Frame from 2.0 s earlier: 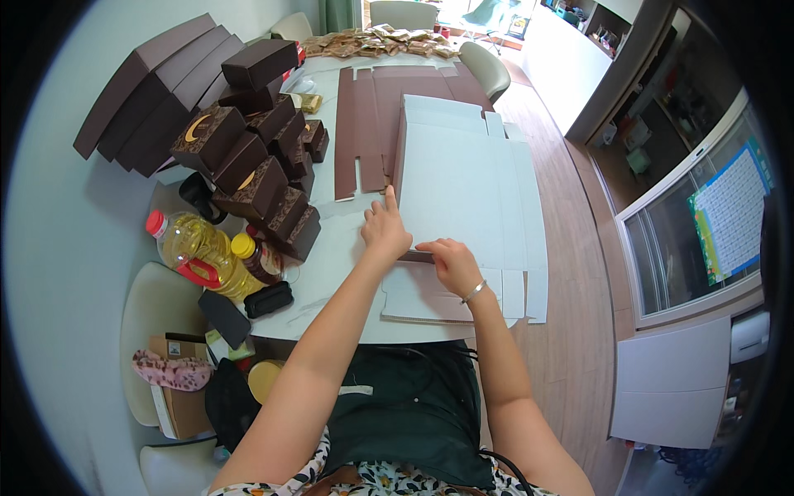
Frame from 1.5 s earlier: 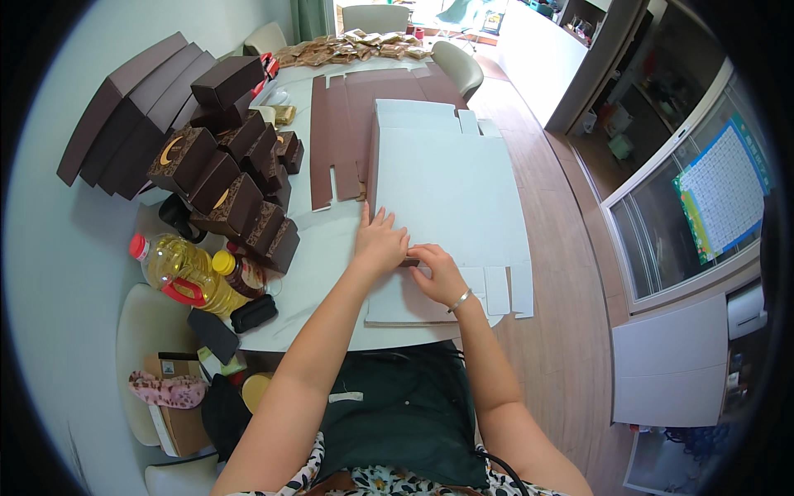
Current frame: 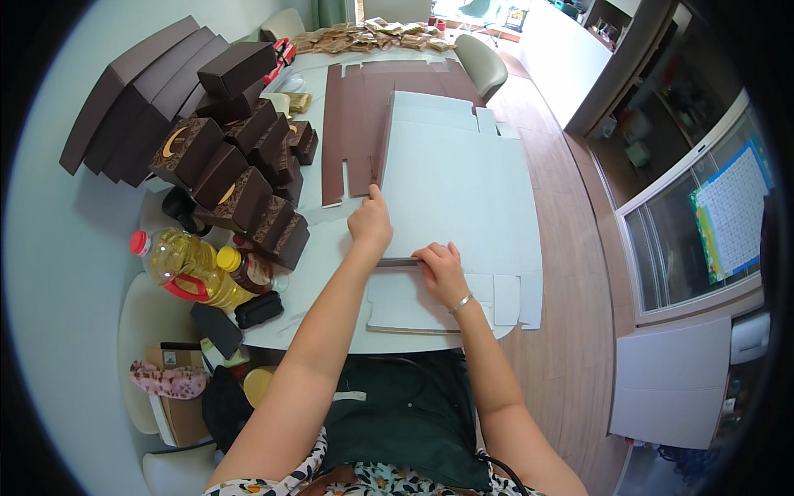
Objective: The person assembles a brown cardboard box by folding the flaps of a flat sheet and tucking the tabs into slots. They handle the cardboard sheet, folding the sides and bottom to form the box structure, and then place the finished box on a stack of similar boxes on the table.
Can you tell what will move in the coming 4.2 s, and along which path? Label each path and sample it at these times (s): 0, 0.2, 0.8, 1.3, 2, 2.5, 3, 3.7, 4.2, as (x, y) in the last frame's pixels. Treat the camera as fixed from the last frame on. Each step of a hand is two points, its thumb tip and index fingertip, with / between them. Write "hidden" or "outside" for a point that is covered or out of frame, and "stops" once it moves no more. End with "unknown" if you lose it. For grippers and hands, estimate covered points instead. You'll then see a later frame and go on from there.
brown and white cardboard box blank: (452, 196) (454, 187) (458, 174) (509, 161) (422, 195) stops
left hand: (378, 221)/(371, 196) (377, 221)/(370, 191) (375, 214)/(370, 179) (405, 185)/(396, 144) (349, 217)/(339, 187) (397, 224)/(385, 211) (397, 232)/(386, 212) (397, 234)/(386, 212) unknown
right hand: (423, 263)/(415, 259) (426, 266)/(417, 262) (427, 271)/(414, 265) (445, 278)/(438, 266) (400, 258)/(389, 253) (400, 261)/(392, 252) (509, 222)/(521, 214) (500, 192)/(514, 190) (497, 205)/(507, 206)

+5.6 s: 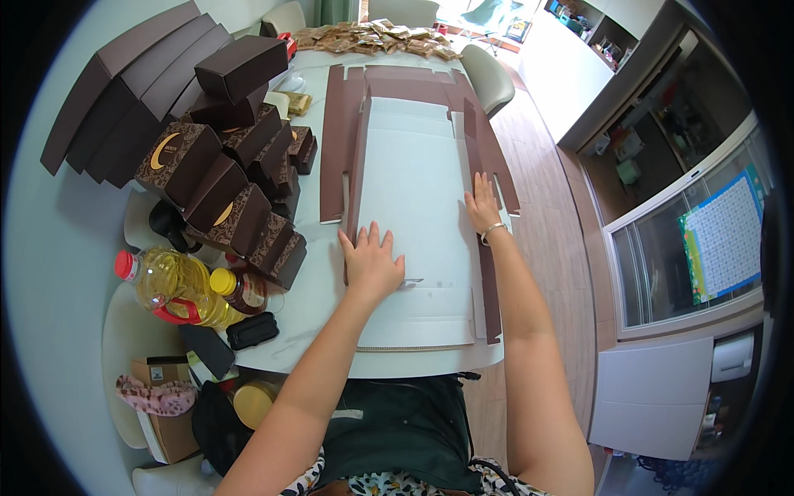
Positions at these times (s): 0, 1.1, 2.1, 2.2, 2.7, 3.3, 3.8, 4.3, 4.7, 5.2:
right hand: (463, 192)/(477, 173) (473, 199)/(488, 198) (469, 196)/(486, 203) (468, 196)/(485, 202) (463, 198)/(472, 193) (464, 187)/(476, 181) (462, 203)/(477, 189) (473, 246)/(488, 228) (473, 260)/(474, 245) (476, 313)/(470, 316)

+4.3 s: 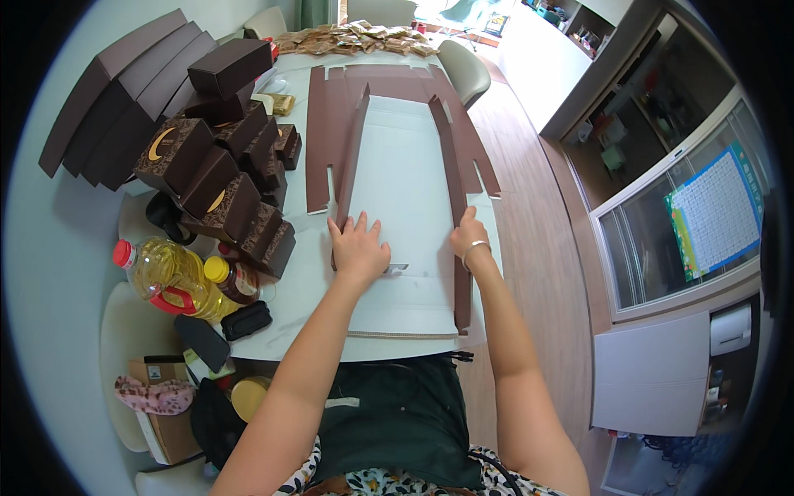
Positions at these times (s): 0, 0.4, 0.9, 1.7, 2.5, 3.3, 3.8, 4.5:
right hand: (456, 230)/(469, 212) (456, 243)/(456, 229) (462, 294)/(457, 296) (440, 338)/(450, 317) (461, 348)/(452, 334) (457, 336)/(455, 334) (459, 336)/(459, 339) (435, 310)/(435, 301)

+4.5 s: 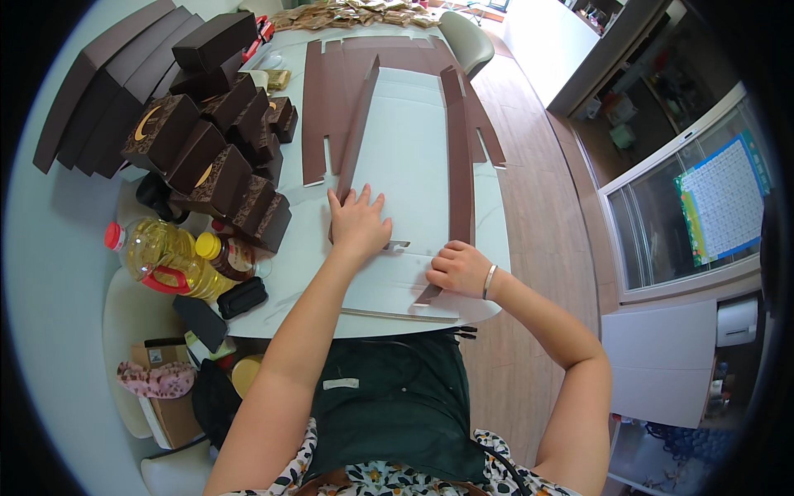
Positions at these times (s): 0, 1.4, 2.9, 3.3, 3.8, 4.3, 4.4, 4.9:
left hand: (384, 220)/(378, 196) (389, 251)/(386, 243) (384, 252)/(381, 246) (382, 252)/(377, 244) (390, 251)/(385, 244) (395, 251)/(387, 237) (403, 252)/(394, 238) (406, 240)/(407, 235)
right hand: (439, 284)/(439, 274) (415, 250)/(430, 244) (418, 249)/(424, 245) (428, 247)/(402, 240) (409, 276)/(405, 241) (402, 245)/(430, 236) (401, 243)/(431, 234) (402, 244)/(423, 232)

